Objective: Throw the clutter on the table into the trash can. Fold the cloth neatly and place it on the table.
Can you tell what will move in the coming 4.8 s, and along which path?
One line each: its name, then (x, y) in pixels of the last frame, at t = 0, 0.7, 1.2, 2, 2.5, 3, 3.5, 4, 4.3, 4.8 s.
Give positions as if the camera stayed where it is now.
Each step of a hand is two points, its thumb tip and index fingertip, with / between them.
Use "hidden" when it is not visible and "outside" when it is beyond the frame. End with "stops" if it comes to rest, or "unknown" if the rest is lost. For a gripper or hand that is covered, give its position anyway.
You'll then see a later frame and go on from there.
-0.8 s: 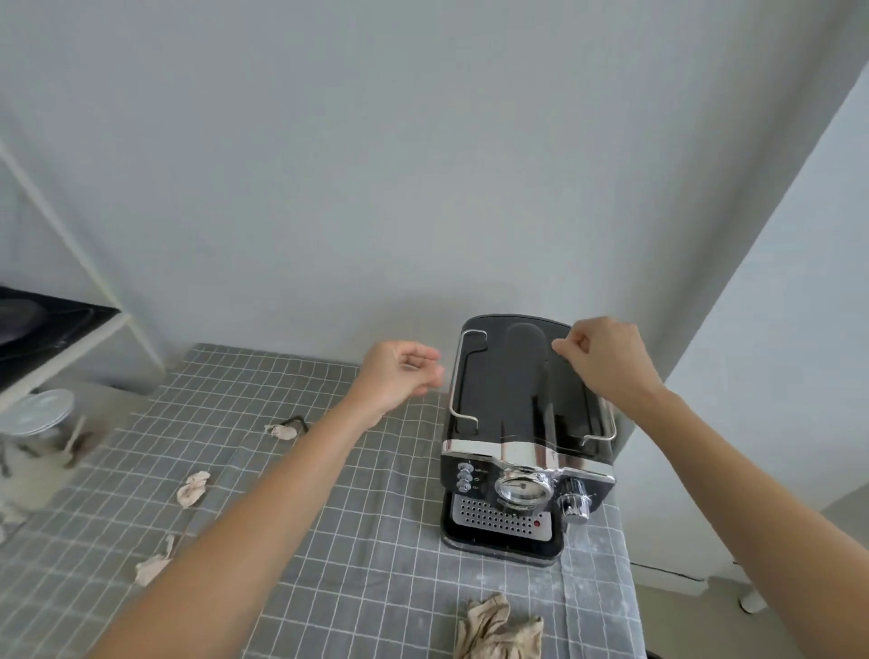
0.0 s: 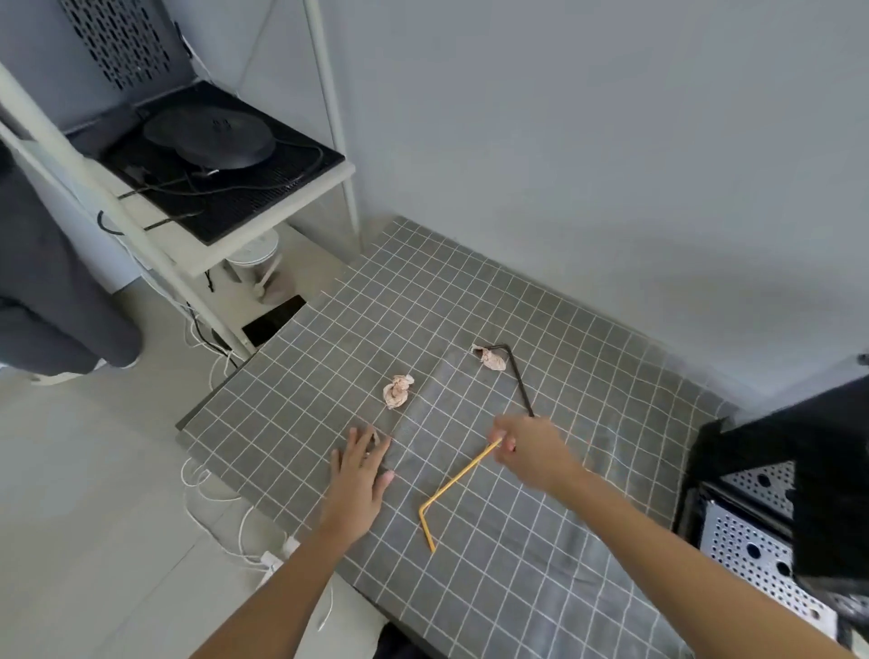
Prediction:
crumpled tissue: (490, 359) (490, 359) (494, 364) (510, 439) outside outside hidden hidden hidden hidden
yellow bendy straw: (455, 481) (466, 454) (544, 381) (611, 470) outside outside hidden hidden hidden hidden
black bendy straw: (519, 378) (519, 378) (515, 375) (593, 424) outside outside hidden hidden hidden hidden
left hand: (387, 467)/(387, 436) (403, 409)/(414, 394) (493, 380)/(494, 341) (528, 414)/(523, 431) outside outside outside outside outside outside
right hand: (499, 447)/(491, 442) (479, 455)/(476, 453) (514, 395)/(541, 397) (603, 464)/(590, 465) outside outside outside outside outside outside/(736, 634)

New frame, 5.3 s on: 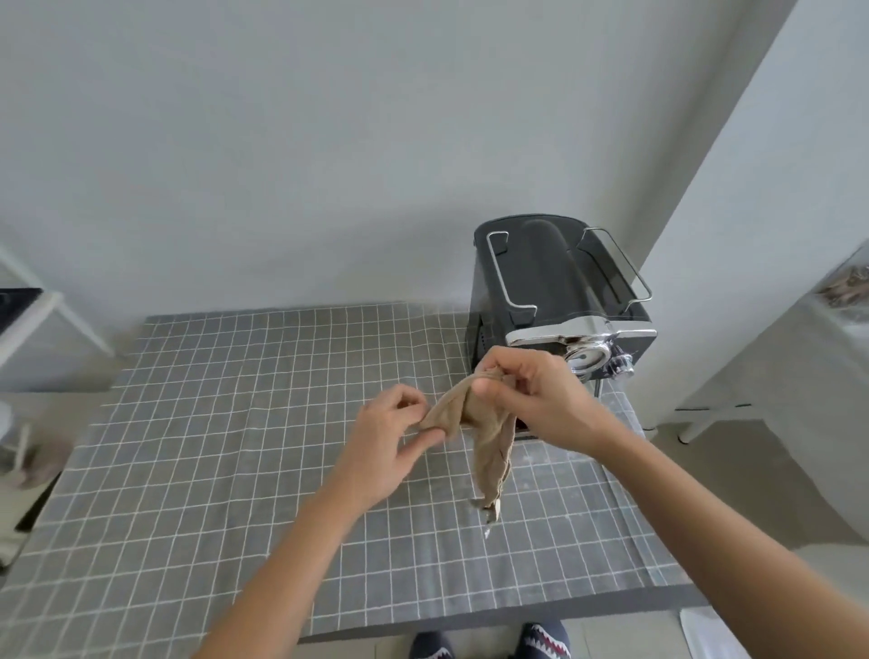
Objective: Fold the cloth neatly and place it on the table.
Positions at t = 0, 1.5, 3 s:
beige cloth: (485, 435) (418, 507) (598, 505)
left hand: (446, 433)/(443, 422) (377, 478)/(369, 464) (577, 480)/(581, 439)
right hand: (474, 383)/(479, 395) (440, 466)/(448, 445) (623, 474)/(621, 443)

